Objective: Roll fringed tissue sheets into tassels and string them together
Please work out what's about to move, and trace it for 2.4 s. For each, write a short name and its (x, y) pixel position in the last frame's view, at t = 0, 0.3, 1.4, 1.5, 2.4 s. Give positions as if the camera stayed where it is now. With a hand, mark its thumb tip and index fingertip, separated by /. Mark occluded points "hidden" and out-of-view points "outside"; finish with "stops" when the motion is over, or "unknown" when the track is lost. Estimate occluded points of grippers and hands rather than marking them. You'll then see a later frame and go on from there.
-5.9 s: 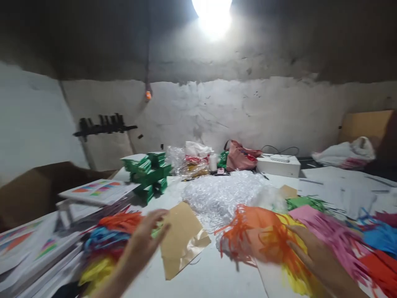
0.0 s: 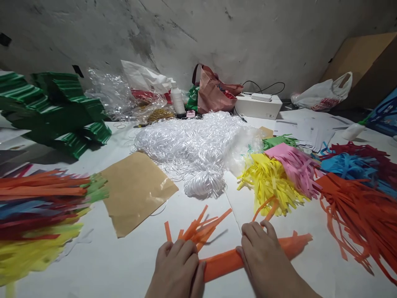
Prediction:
orange fringed tissue sheet: (222, 263) (223, 262) (219, 264) (219, 264) (214, 265)
right hand: (246, 247)/(244, 259) (243, 239)/(243, 252) (243, 251)/(244, 262) (243, 249)/(243, 260) (226, 255)/(227, 273)

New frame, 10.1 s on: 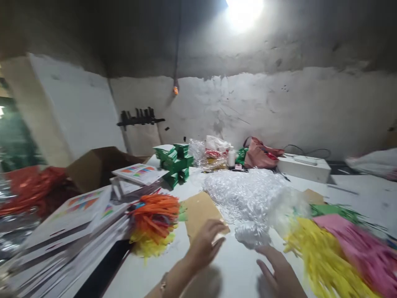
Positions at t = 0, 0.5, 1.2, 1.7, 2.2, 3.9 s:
small bunch of white ribbons: hidden hidden hidden (275, 252) outside (270, 246)
left hand: (220, 235)/(224, 226) (251, 233)/(253, 221) (250, 231)/(254, 222) (256, 237)/(269, 238) (249, 229)/(257, 229) (250, 235)/(259, 231)
right hand: (263, 257)/(257, 250) (278, 233)/(271, 234) (267, 240)/(263, 242) (291, 267)/(286, 274) outside (267, 247)/(268, 236)

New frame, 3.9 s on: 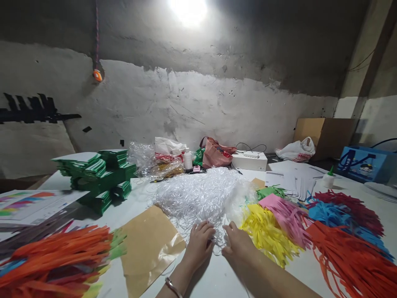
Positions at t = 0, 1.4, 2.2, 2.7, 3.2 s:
small bunch of white ribbons: (227, 247) hidden (270, 240) (284, 244) hidden
single white ribbon: hidden hidden hidden (222, 248) (194, 284)
left hand: (208, 243)/(218, 234) (209, 241)/(216, 233) (244, 235)/(248, 225) (191, 254)/(194, 255) outside/(156, 291)

